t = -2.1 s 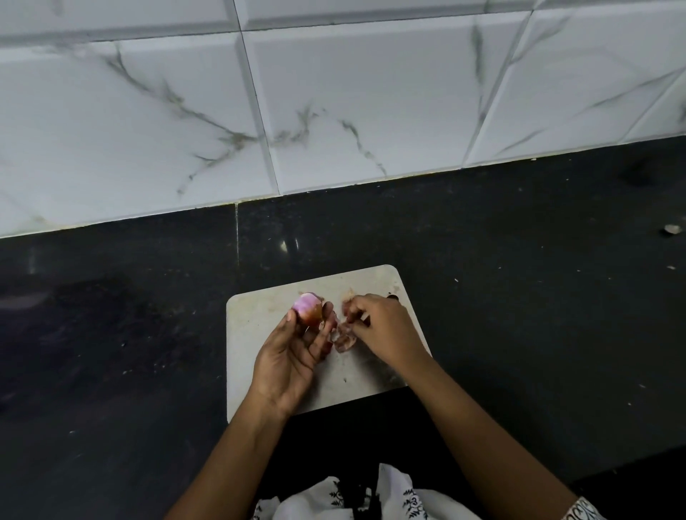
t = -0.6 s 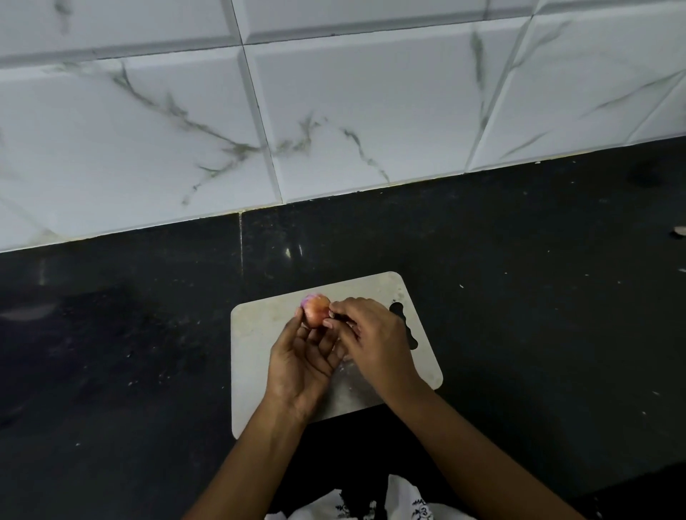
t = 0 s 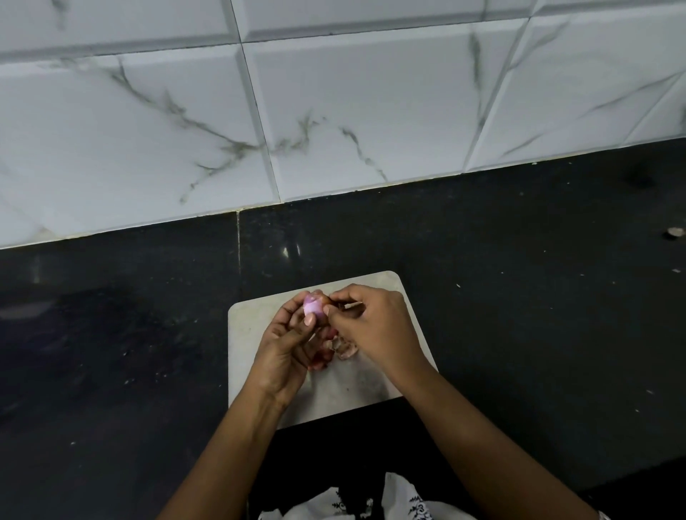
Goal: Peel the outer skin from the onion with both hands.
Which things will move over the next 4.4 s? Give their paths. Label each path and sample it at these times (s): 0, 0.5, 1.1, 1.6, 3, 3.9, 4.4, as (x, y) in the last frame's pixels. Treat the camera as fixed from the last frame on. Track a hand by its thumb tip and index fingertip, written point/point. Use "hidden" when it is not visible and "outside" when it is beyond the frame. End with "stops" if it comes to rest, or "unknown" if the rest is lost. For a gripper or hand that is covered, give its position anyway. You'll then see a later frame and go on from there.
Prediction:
small red onion: (315, 308) (316, 305) (320, 314) (321, 317) (325, 321) (331, 313) (319, 316)
left hand: (317, 315)/(317, 294) (319, 313)/(313, 293) (329, 328)/(321, 291) (330, 334)/(319, 282) (330, 341)/(312, 294) (332, 327)/(325, 300) (325, 321)/(323, 311)
right hand: (323, 305)/(326, 291) (330, 300)/(333, 286) (331, 310)/(329, 297) (334, 320)/(346, 318) (336, 317)/(336, 311) (333, 332)/(340, 301) (338, 317)/(335, 294)

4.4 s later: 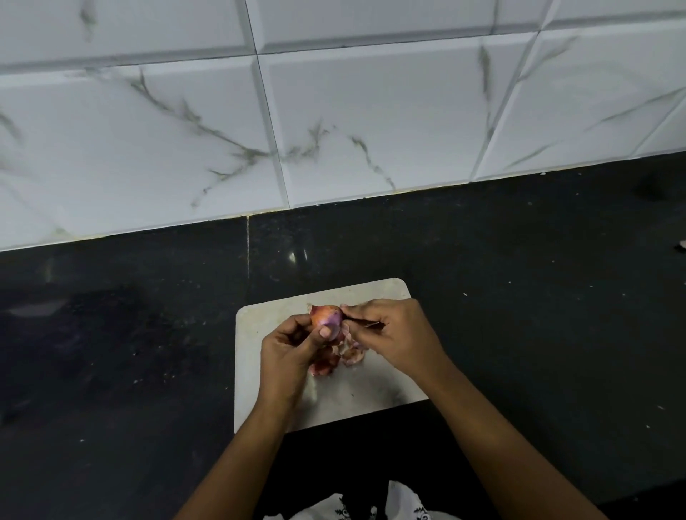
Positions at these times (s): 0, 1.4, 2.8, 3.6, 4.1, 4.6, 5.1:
small red onion: (327, 321) (332, 341) (341, 327) (338, 336) (339, 327) stops
left hand: (332, 326)/(331, 316) (325, 313)/(345, 344) (333, 311)/(353, 323) (329, 341)/(344, 322) (343, 341)/(340, 310) (348, 343)/(338, 308) (351, 341)/(339, 304)
right hand: (346, 322)/(343, 299) (349, 344)/(336, 324) (349, 322)/(349, 309) (373, 323)/(363, 311) (348, 312)/(343, 311) (347, 324)/(345, 306) (356, 319)/(349, 304)

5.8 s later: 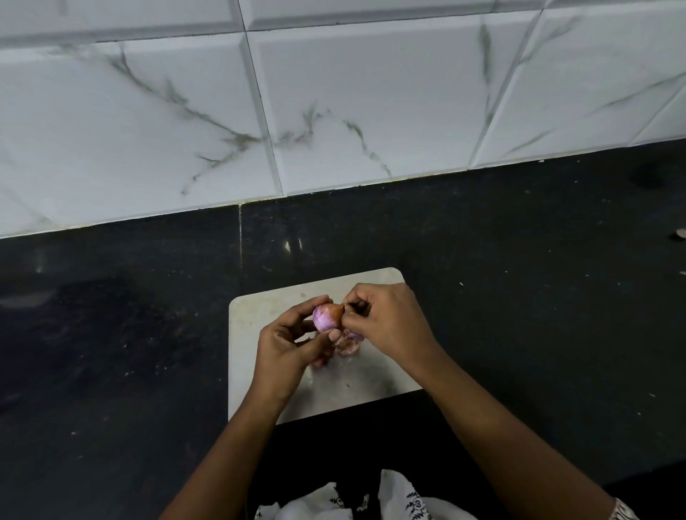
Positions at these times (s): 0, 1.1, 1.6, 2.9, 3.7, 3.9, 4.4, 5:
left hand: (336, 336)/(329, 300) (335, 321)/(321, 288) (307, 309)/(326, 305) (308, 312)/(340, 314) (330, 304)/(334, 302) (320, 306)/(339, 320) (320, 306)/(347, 312) (308, 296)/(342, 303)
right hand: (341, 310)/(340, 304) (340, 294)/(339, 294) (336, 301)/(332, 304) (340, 308)/(334, 310) (336, 297)/(336, 301) (329, 297)/(332, 304) (321, 305)/(328, 300) (346, 289)/(342, 295)

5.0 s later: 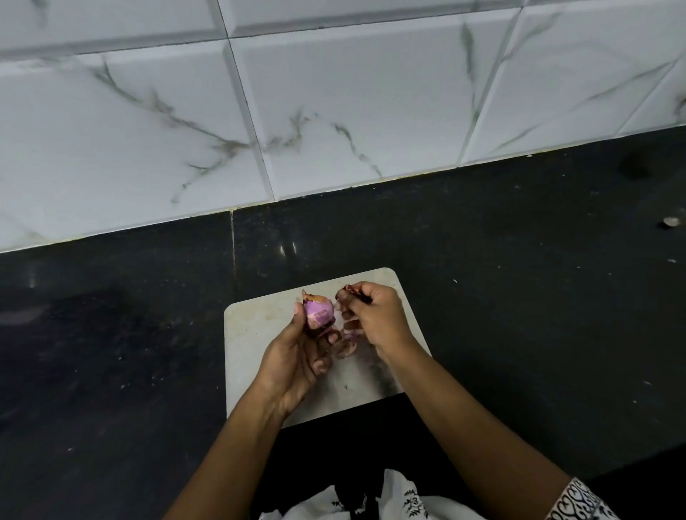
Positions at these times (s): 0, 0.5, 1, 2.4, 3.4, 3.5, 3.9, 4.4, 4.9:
small red onion: (318, 312) (309, 314) (323, 327) (325, 319) (323, 325) (320, 322) stops
left hand: (302, 300)/(336, 306) (296, 306)/(329, 305) (310, 309)/(335, 325) (318, 304)/(323, 305) (314, 305)/(338, 321) (311, 303)/(335, 321) (328, 310)/(340, 315) (316, 319)/(329, 311) (311, 328)/(329, 313)
right hand: (340, 292)/(336, 298) (353, 316)/(342, 291) (328, 312)/(323, 305) (329, 304)/(332, 307) (323, 307)/(326, 308) (328, 308)/(329, 307) (333, 306)/(331, 306) (323, 316)/(330, 309) (332, 314)/(329, 310)

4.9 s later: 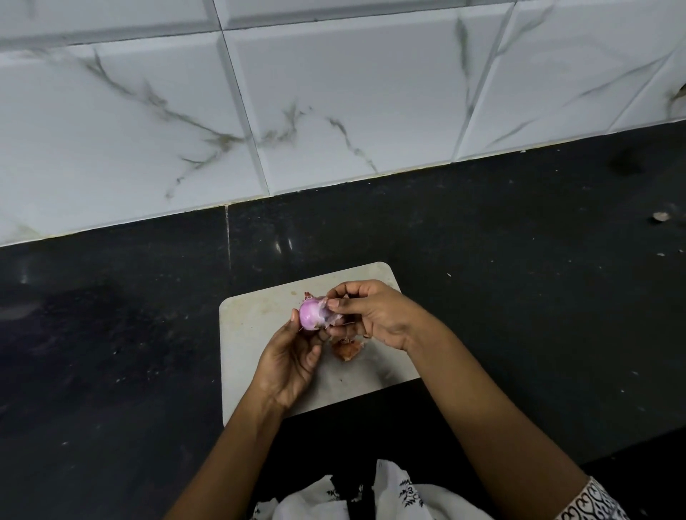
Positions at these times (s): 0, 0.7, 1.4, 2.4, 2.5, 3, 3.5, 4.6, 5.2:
small red onion: (314, 313) (312, 308) (300, 307) (322, 324) (322, 320) (315, 313) (321, 311) (314, 307) (310, 306)
left hand: (306, 320)/(324, 306) (311, 304)/(326, 296) (283, 299)/(322, 305) (309, 302)/(334, 328) (306, 302)/(331, 324) (302, 290)/(326, 319) (317, 287)/(336, 312) (298, 290)/(332, 304) (298, 292)/(329, 306)
right hand: (327, 306)/(323, 302) (317, 303)/(324, 297) (344, 318)/(340, 293) (334, 321)/(327, 313) (334, 320)/(328, 311) (329, 314)/(324, 299) (327, 309)/(327, 304) (331, 323)/(335, 317) (318, 307)/(316, 292)

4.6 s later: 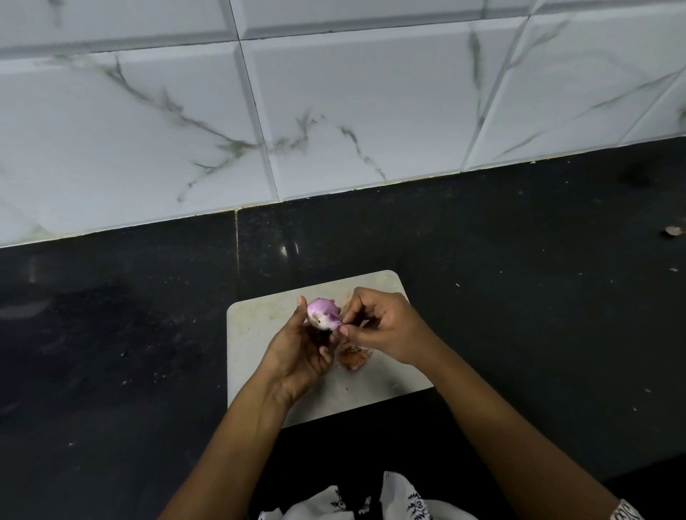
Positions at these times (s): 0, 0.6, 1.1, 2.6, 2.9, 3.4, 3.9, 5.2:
small red onion: (323, 314) (319, 313) (322, 312) (311, 306) (320, 309) (327, 315) stops
left hand: (307, 297)/(341, 311) (307, 299)/(337, 313) (312, 295)/(337, 311) (304, 296)/(333, 314) (314, 302)/(331, 309) (322, 312)/(330, 308) (334, 331)/(318, 284) (335, 319)/(329, 294)
right hand: (339, 331)/(345, 325) (327, 315)/(326, 299) (332, 313)/(333, 308) (357, 320)/(345, 312) (334, 319)/(341, 304) (349, 305)/(349, 303) (341, 314)/(338, 294) (343, 307)/(340, 302)

